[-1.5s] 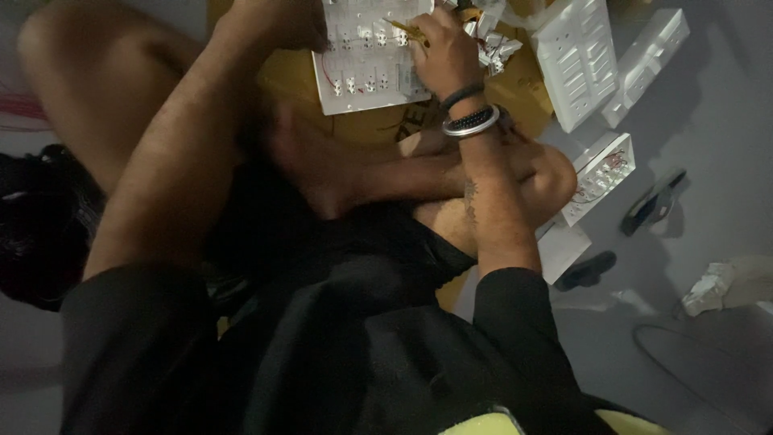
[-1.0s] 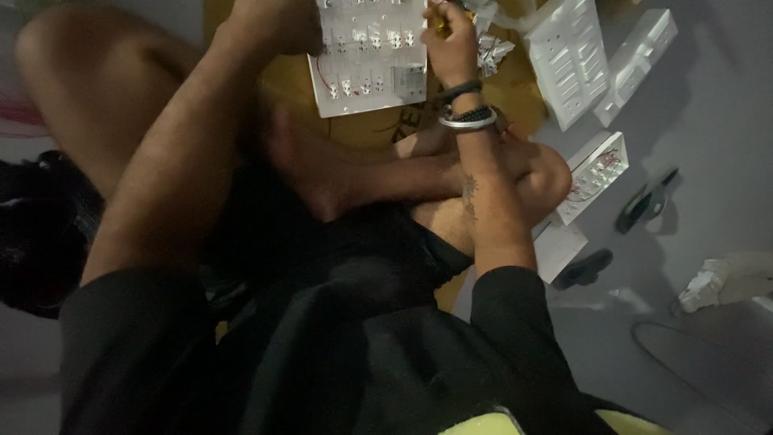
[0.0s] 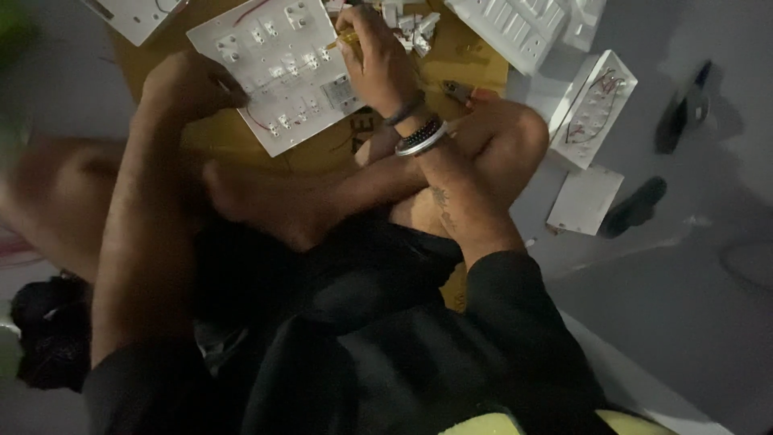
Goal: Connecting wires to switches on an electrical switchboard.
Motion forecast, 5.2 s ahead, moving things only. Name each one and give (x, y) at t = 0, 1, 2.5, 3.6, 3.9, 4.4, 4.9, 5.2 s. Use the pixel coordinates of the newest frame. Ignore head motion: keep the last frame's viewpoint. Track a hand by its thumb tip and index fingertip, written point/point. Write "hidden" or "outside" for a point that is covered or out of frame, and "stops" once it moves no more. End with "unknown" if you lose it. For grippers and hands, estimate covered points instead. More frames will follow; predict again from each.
yellow screwdriver: (347, 39) (347, 45) (347, 44) (350, 49) (349, 47) (346, 52) (345, 58) (342, 58)
square white switchboard panel with red wires: (283, 70) (288, 72) (292, 68) (293, 72) (292, 71) (292, 75) stops
right hand: (341, 39)/(342, 22) (336, 44)/(341, 25) (340, 44)/(339, 6) (343, 51)/(341, 26) (341, 44)/(339, 20) (337, 48)/(334, 26) (338, 61)/(330, 25) (334, 64)/(326, 28)

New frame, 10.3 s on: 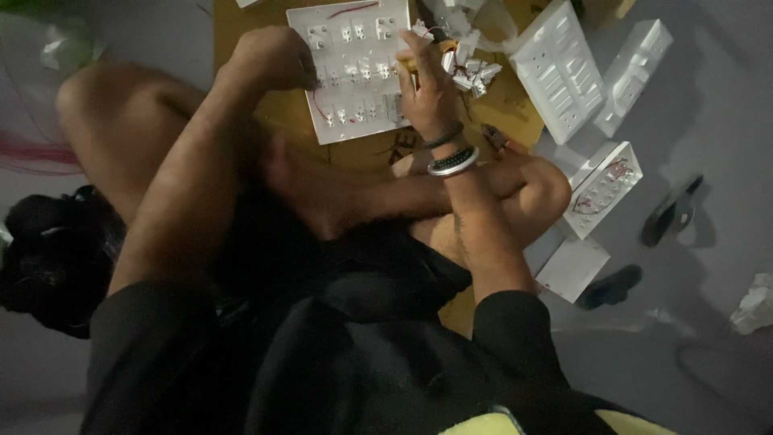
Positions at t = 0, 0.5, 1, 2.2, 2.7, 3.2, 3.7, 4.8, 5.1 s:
yellow screwdriver: (409, 64) (406, 68) (406, 65) (413, 65) (403, 67) (412, 63) (405, 64) (363, 76) (359, 73)
left hand: (311, 86)/(301, 72) (310, 86)/(302, 72) (307, 84)/(298, 69) (311, 82)/(301, 74) (311, 82)/(297, 70) (314, 84)/(301, 71) (321, 88)/(306, 72) (325, 88)/(314, 70) (327, 88)/(316, 70)
right hand: (400, 63)/(405, 33) (396, 64)/(401, 39) (396, 62)/(401, 32) (399, 63)/(409, 37) (394, 63)/(399, 33) (398, 63)/(399, 36) (394, 66)/(399, 37) (352, 76)/(354, 50) (351, 77)/(348, 43)

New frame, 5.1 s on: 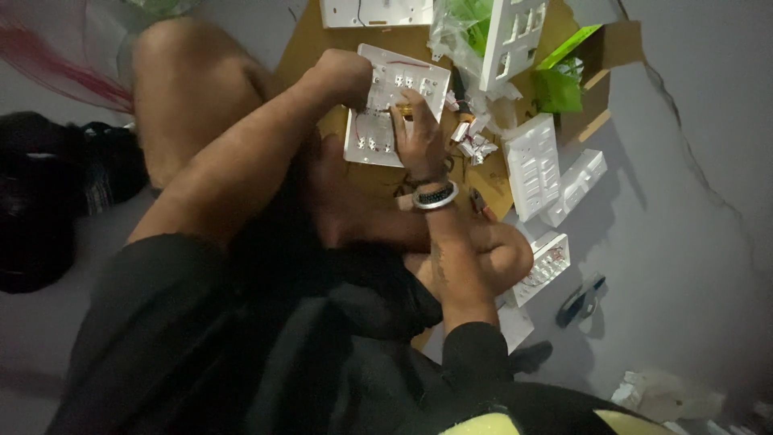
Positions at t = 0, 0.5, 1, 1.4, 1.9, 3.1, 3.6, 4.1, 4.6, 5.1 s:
yellow screwdriver: (403, 110) (405, 107) (406, 109) (406, 108) (408, 111) (405, 112) (405, 113) (459, 115) (411, 113) (402, 116)
right hand: (394, 110)/(406, 84) (393, 108)/(413, 81) (395, 105)/(414, 75) (397, 104)/(410, 75) (397, 108)/(415, 76) (395, 113)/(410, 83) (392, 112)/(403, 84) (445, 107)/(459, 94) (408, 109)/(420, 90) (392, 112)/(404, 91)

